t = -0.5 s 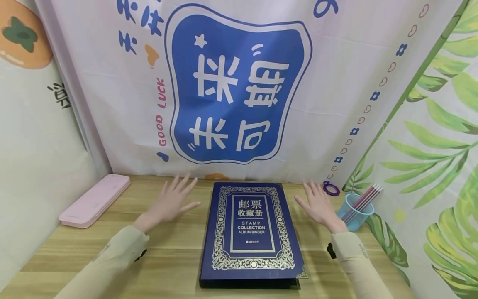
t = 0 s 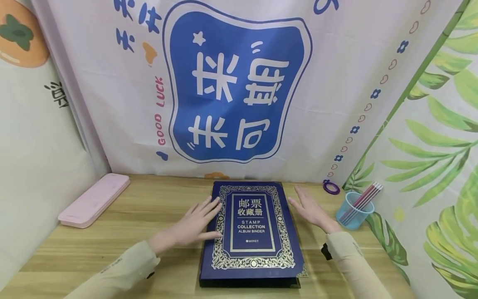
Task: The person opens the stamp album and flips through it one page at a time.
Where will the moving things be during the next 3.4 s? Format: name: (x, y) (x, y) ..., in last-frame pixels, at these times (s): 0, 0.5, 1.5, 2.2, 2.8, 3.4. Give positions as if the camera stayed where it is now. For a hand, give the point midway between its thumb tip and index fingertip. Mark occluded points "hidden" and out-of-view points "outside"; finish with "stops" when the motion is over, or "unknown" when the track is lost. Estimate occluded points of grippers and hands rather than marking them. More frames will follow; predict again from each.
blue stamp album binder: (252, 232) (251, 231) (250, 223) (235, 223) (227, 224) (220, 233)
left hand: (216, 218) (237, 248) (229, 252) (233, 192) (237, 174) (205, 166)
right hand: (286, 191) (279, 195) (275, 177) (252, 156) (239, 150) (261, 198)

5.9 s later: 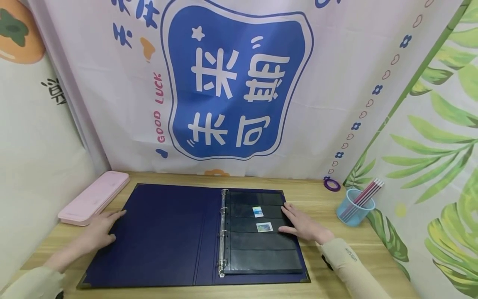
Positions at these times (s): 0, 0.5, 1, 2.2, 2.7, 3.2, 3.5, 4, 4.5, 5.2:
black album page with two blue-toned stamps: (261, 230) (261, 230) (261, 230) (260, 229) (260, 230) (260, 228) (259, 223) (250, 213) (239, 208) (231, 210)
left hand: (115, 224) (164, 220) (193, 227) (198, 231) (198, 231) unknown
right hand: (274, 216) (268, 205) (265, 202) (264, 202) (273, 198) (277, 206) (273, 189) (257, 172) (240, 162) (221, 159)

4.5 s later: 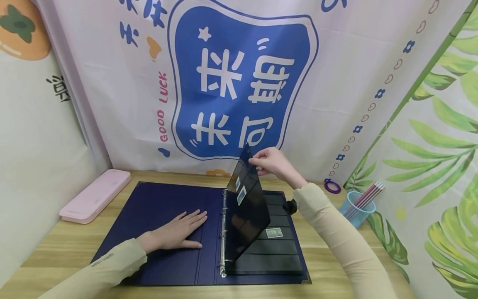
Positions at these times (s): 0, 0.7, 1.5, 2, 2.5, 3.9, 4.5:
black album page with two blue-toned stamps: (245, 208) (237, 209) (217, 211) (192, 213) (184, 226) (187, 231) (187, 231)
left hand: (199, 229) (234, 191) (204, 194) (159, 206) (139, 232) (169, 225) unknown
right hand: (243, 163) (225, 159) (229, 163) (257, 186) (268, 201) (268, 205) (268, 205)

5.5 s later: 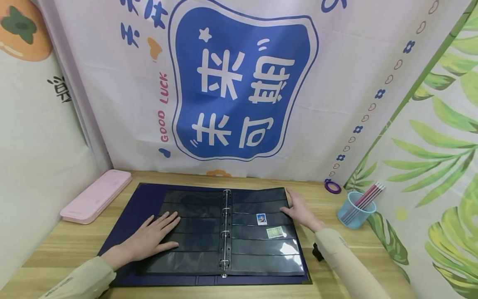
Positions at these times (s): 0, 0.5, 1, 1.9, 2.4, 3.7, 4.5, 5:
black album page with blue and green stamps: (264, 230) (265, 227) (259, 217) (239, 209) (239, 211) (212, 212) (185, 227) (186, 231)
right hand: (276, 198) (279, 201) (267, 176) (236, 160) (229, 159) (239, 166) (270, 201) (268, 204)

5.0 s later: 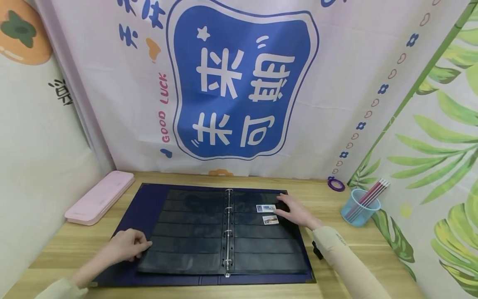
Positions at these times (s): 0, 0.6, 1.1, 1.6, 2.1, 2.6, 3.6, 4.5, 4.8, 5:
black album page with pale blue and reddish stamps: (267, 231) (267, 231) (267, 231) (267, 231) (267, 231) (267, 230) (256, 212) (240, 209) stops
left hand: (142, 247) (149, 242) (173, 229) (177, 233) (178, 234) (177, 234) (177, 234) (207, 210) (233, 192) (240, 191)

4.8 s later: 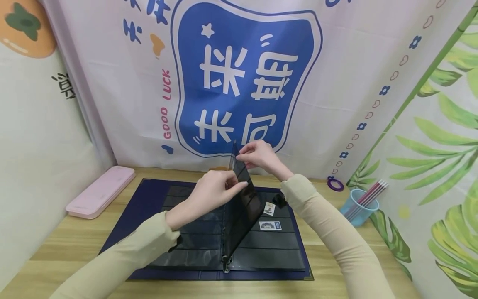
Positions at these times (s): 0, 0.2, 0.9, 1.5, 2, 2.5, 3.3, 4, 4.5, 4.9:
black album page with pale blue and reddish stamps: (242, 208) (241, 208) (212, 209) (188, 221) (190, 227) stops
black album page with cream and blue-white stamps: (268, 233) (268, 233) (268, 233) (268, 233) (268, 233) (268, 233) (268, 233) (266, 227) (265, 224) (262, 215)
left hand: (234, 189) (242, 188) (194, 193) (146, 225) (144, 239) (160, 227) (170, 231) (170, 231) unknown
right hand: (231, 157) (230, 156) (239, 167) (267, 196) (269, 199) (268, 203) (268, 204) (270, 200) (281, 194) (271, 173)

